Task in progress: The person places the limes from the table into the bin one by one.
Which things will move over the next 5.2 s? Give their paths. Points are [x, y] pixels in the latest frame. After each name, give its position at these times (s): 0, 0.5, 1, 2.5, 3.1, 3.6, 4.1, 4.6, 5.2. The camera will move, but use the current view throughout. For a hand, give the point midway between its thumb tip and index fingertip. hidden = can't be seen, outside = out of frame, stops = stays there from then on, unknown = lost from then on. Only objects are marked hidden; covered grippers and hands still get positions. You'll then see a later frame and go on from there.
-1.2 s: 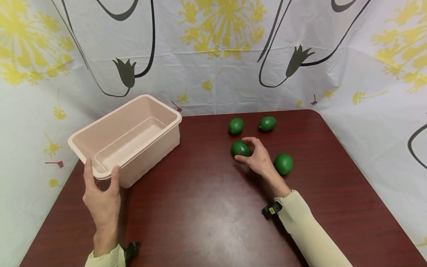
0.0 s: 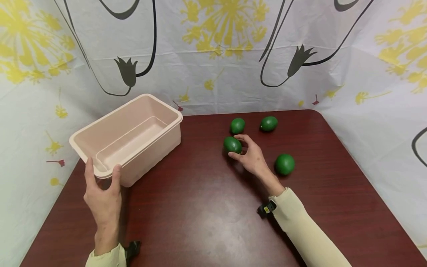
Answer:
dark green oval lime: [232, 145] [227, 142] [218, 143] [201, 140] [193, 138] [186, 140] [181, 140] [176, 140] [171, 142]
right hand: [236, 145] [230, 142] [222, 143] [206, 141] [197, 140] [190, 142] [184, 141] [179, 141] [174, 143]

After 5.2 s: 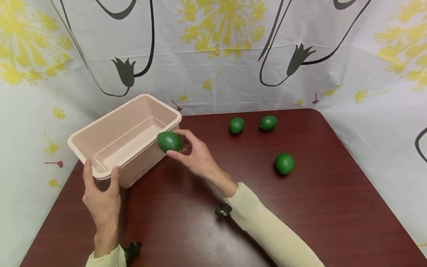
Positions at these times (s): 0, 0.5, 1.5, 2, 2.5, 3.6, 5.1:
dark green oval lime: [169, 142] [165, 139] [152, 138] [149, 140] [147, 140] [140, 138] [143, 136]
right hand: [172, 144] [169, 141] [158, 139] [156, 140] [155, 141] [149, 137] [175, 137]

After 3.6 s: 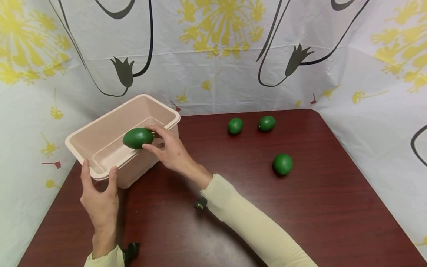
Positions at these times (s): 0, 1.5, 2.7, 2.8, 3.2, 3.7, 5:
right hand: [147, 137] [174, 137] [222, 143] [225, 143] [235, 145] [250, 146] [280, 148]

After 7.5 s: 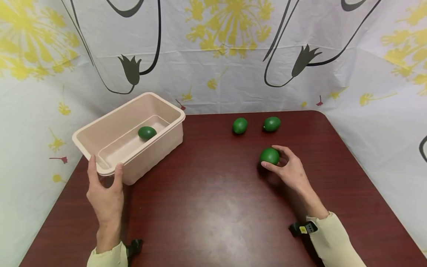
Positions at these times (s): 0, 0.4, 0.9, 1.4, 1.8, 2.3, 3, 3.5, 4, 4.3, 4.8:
round green lime: [270, 157] [263, 156] [254, 155] [246, 154] [239, 152] [229, 150] [219, 148] [213, 148] [206, 149] [204, 148] [201, 147]
right hand: [272, 154] [264, 153] [255, 152] [247, 152] [241, 151] [232, 148] [221, 147] [214, 148] [209, 149] [205, 148] [202, 147]

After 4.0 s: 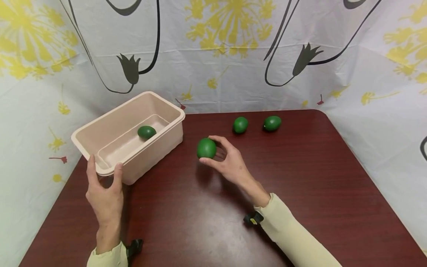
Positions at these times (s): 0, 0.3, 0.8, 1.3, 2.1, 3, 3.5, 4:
round green lime: [206, 149] [204, 148] [201, 147] [195, 146] [188, 143] [178, 140] [173, 141] [167, 142]
right hand: [209, 149] [205, 148] [202, 147] [197, 146] [190, 143] [180, 139] [174, 140] [168, 142]

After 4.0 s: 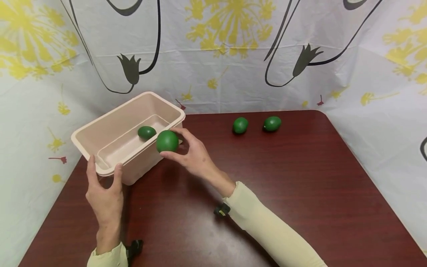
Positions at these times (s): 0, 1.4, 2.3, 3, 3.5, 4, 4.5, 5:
round green lime: [167, 142] [153, 140] [147, 136] [132, 150] stops
right hand: [168, 142] [154, 140] [149, 135] [152, 135] [170, 133] [198, 126] [220, 123] [233, 123]

